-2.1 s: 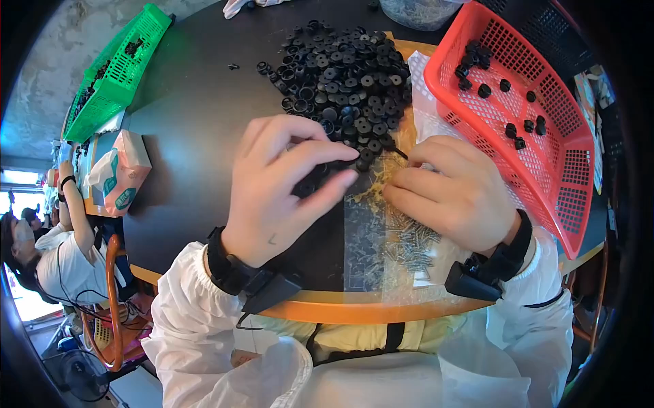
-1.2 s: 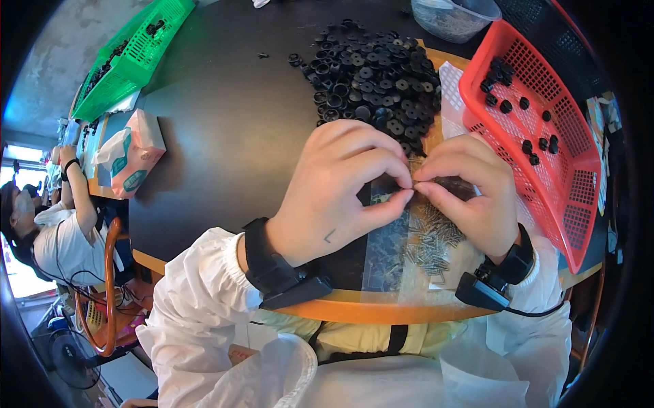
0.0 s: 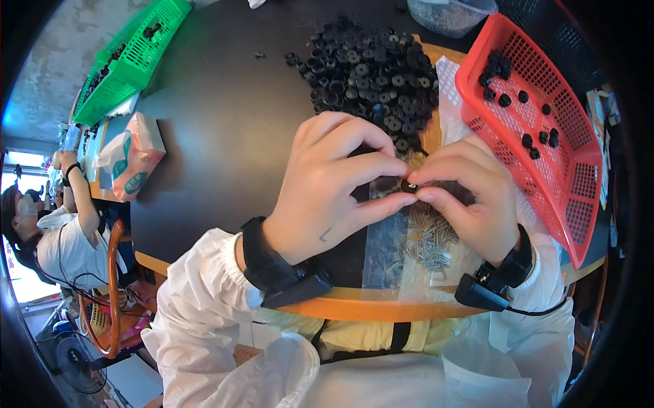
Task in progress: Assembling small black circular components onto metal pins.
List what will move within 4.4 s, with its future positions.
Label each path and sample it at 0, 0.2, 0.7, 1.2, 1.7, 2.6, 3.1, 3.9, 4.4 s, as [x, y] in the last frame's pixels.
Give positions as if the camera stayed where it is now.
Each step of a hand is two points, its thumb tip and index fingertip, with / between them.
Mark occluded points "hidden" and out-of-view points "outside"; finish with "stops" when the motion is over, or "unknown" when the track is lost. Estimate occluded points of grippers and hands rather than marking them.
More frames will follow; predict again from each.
black plastic wheel: [409, 187] [417, 199] [422, 183] [423, 186] [413, 197] [421, 210] [419, 211] [422, 208] [427, 230]
metal pin: [412, 186] [416, 199] [413, 183] [413, 185] [403, 198] hidden hidden hidden hidden
black plastic wheel: hidden hidden hidden [351, 173] [390, 196] [405, 213] [407, 211] [408, 211] [417, 229]
left hand: [396, 201]/[396, 175] [398, 208]/[411, 176] [338, 185]/[323, 150] [340, 178]/[342, 162] [390, 216]/[393, 177] [398, 234]/[404, 193] [404, 225]/[408, 190] [402, 230]/[407, 188] [402, 235]/[426, 210]
right hand: [424, 201]/[418, 182] [431, 191]/[425, 154] [424, 205]/[423, 171] [424, 203]/[423, 173] [416, 209]/[419, 181] [418, 227]/[422, 198] [420, 241]/[433, 211] [422, 223]/[424, 190] [425, 242]/[407, 209]

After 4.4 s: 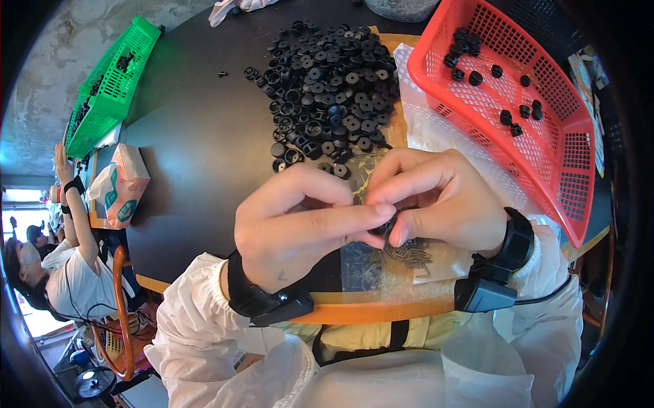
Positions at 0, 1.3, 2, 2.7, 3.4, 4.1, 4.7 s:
black plastic wheel: hidden hidden [360, 180] [371, 194] [402, 164] [388, 171] [379, 189]
metal pin: hidden hidden hidden [378, 193] [404, 161] [385, 169] [368, 190]
black plastic wheel: hidden hidden hidden hidden hidden [289, 178] [355, 193]
left hand: [369, 235]/[385, 207] [334, 183]/[335, 162] [345, 190]/[347, 169] [357, 204]/[361, 180] [342, 213]/[378, 165] [285, 195]/[289, 165] [350, 209]/[357, 173]
right hand: [391, 240]/[366, 209] [409, 172]/[404, 154] [391, 195]/[383, 180] [385, 200]/[393, 160] [401, 186]/[394, 154] [394, 190]/[388, 159] [385, 205]/[384, 177]

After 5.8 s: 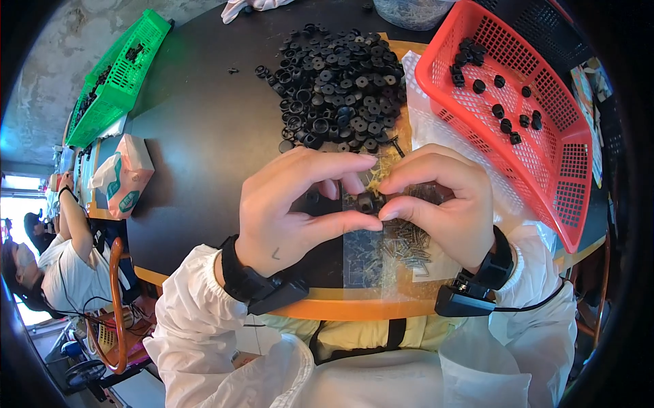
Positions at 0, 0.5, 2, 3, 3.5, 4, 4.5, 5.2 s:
black plastic wheel: [378, 202] [376, 203] [382, 238] [480, 87] hidden hidden hidden hidden
black plastic wheel: [365, 203] [363, 203] [372, 229] [478, 83] hidden hidden hidden hidden
black plastic wheel: hidden hidden hidden hidden hidden [346, 162] [361, 183] [374, 206]
left hand: [367, 226]/[364, 160] [369, 227]/[359, 163] [373, 258]/[382, 205] [288, 191]/[285, 144] [320, 168]/[334, 154] [332, 171]/[337, 152] [358, 197]/[350, 167] [370, 226]/[360, 193]
right hand: [385, 215]/[388, 189] [386, 221]/[384, 197] [380, 254]/[369, 222] [485, 126]/[480, 81] [405, 170]/[393, 149] [400, 170]/[391, 155] [397, 191]/[392, 176] [393, 213]/[388, 204]

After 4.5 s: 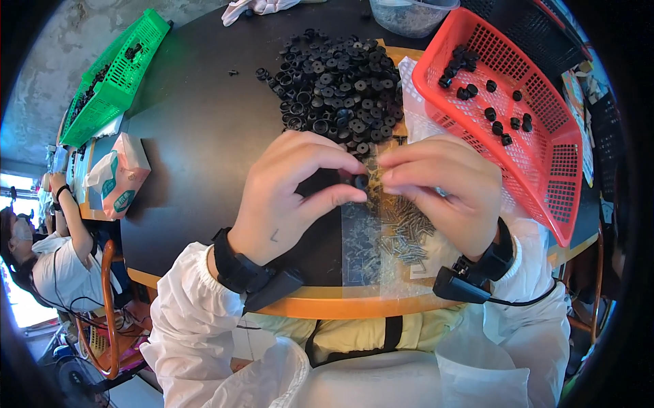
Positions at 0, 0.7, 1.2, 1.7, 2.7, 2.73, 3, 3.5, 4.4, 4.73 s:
black plastic wheel: [360, 182] [373, 204] [368, 209] [395, 181] [378, 200] [377, 200] [376, 204] [380, 211] [386, 237] hidden
metal pin: hidden [378, 205] [387, 193] [396, 181] [371, 200] [370, 200] [370, 204] hidden hidden hidden
black plastic wheel: hidden hidden hidden hidden [361, 200] [361, 201] [363, 203] [367, 211] [376, 237] hidden
left hand: [356, 195]/[350, 166] [369, 223]/[359, 190] [366, 227]/[364, 157] [316, 161]/[315, 134] [357, 221]/[348, 184] [357, 223]/[348, 185] [358, 228]/[351, 185] [366, 233]/[362, 194] [367, 240]/[375, 213] [352, 249]/[385, 233]
right hand: [394, 189]/[390, 174] [391, 210]/[387, 200] [387, 223]/[381, 211] [391, 207]/[386, 163] [379, 214]/[382, 186] [379, 215]/[382, 187] [379, 218]/[382, 191] [375, 234]/[392, 200] [382, 270]/[371, 223] [383, 262]/[376, 231]

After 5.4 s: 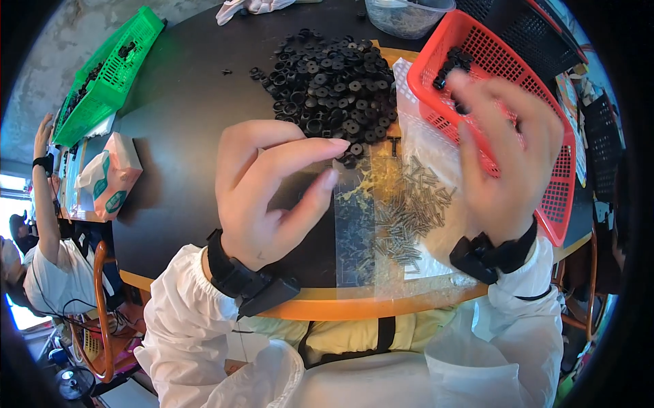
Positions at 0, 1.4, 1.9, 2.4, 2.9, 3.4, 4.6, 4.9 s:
black plastic wheel: hidden [369, 183] [368, 186] [371, 202] [373, 200] [385, 191] [371, 205] [370, 208]
metal pin: hidden [375, 184] hidden hidden hidden hidden [362, 208] [360, 208]
left hand: [319, 175]/[330, 147] [348, 191]/[358, 180] [350, 193]/[363, 138] [355, 208]/[377, 146] [361, 214]/[357, 132] [358, 207]/[346, 118] [283, 185]/[265, 162] [302, 191]/[303, 168]
right hand: [470, 131]/[455, 93] [385, 192]/[384, 175] [398, 198]/[389, 183] [397, 210]/[388, 195] [387, 206]/[387, 188] [389, 204]/[376, 175] [376, 213]/[370, 188] [372, 224]/[370, 199]

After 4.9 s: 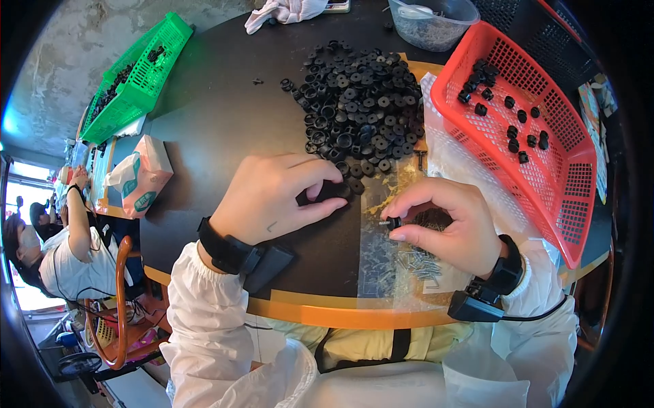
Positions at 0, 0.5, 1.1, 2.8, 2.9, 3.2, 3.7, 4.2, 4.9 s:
black plastic wheel: [393, 222] [397, 207] [398, 209] [399, 231] [399, 233] [403, 244] [411, 238] hidden hidden
metal pin: [384, 222] [388, 216] [392, 208] hidden hidden hidden hidden hidden hidden
black plastic wheel: [341, 191] [385, 207] [383, 206] [389, 231] [389, 233] hidden hidden hidden hidden
left hand: [329, 202]/[331, 181] [375, 218]/[384, 195] [373, 218]/[383, 190] [373, 236]/[396, 215] [371, 236]/[397, 216] [366, 246]/[394, 222] [378, 251]/[400, 216] [337, 176]/[353, 160] [345, 195]/[345, 176]
right hand: [395, 238]/[394, 213] [398, 221]/[403, 196] [399, 223]/[406, 197] [392, 262]/[392, 185] [391, 264]/[394, 188] [390, 258]/[424, 213] [408, 236]/[436, 218] [440, 204]/[428, 184] [445, 201]/[436, 182]

